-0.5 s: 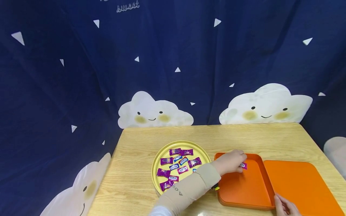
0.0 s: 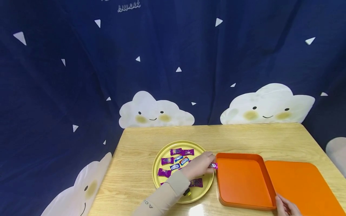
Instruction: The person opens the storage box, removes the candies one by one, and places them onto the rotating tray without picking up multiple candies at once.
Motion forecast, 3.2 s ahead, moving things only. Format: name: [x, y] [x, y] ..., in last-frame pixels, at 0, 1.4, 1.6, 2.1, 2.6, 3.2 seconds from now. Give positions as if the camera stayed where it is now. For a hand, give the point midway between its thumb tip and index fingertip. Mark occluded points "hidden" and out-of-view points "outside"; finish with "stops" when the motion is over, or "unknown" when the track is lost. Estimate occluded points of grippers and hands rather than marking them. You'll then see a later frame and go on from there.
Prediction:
small pink wrapped candy: [213, 166] [188, 175] stops
left hand: [214, 167] [188, 174] [188, 174] [189, 175] [184, 146] unknown
right hand: [281, 195] [281, 195] [282, 195] [281, 194] [260, 160] [232, 112]

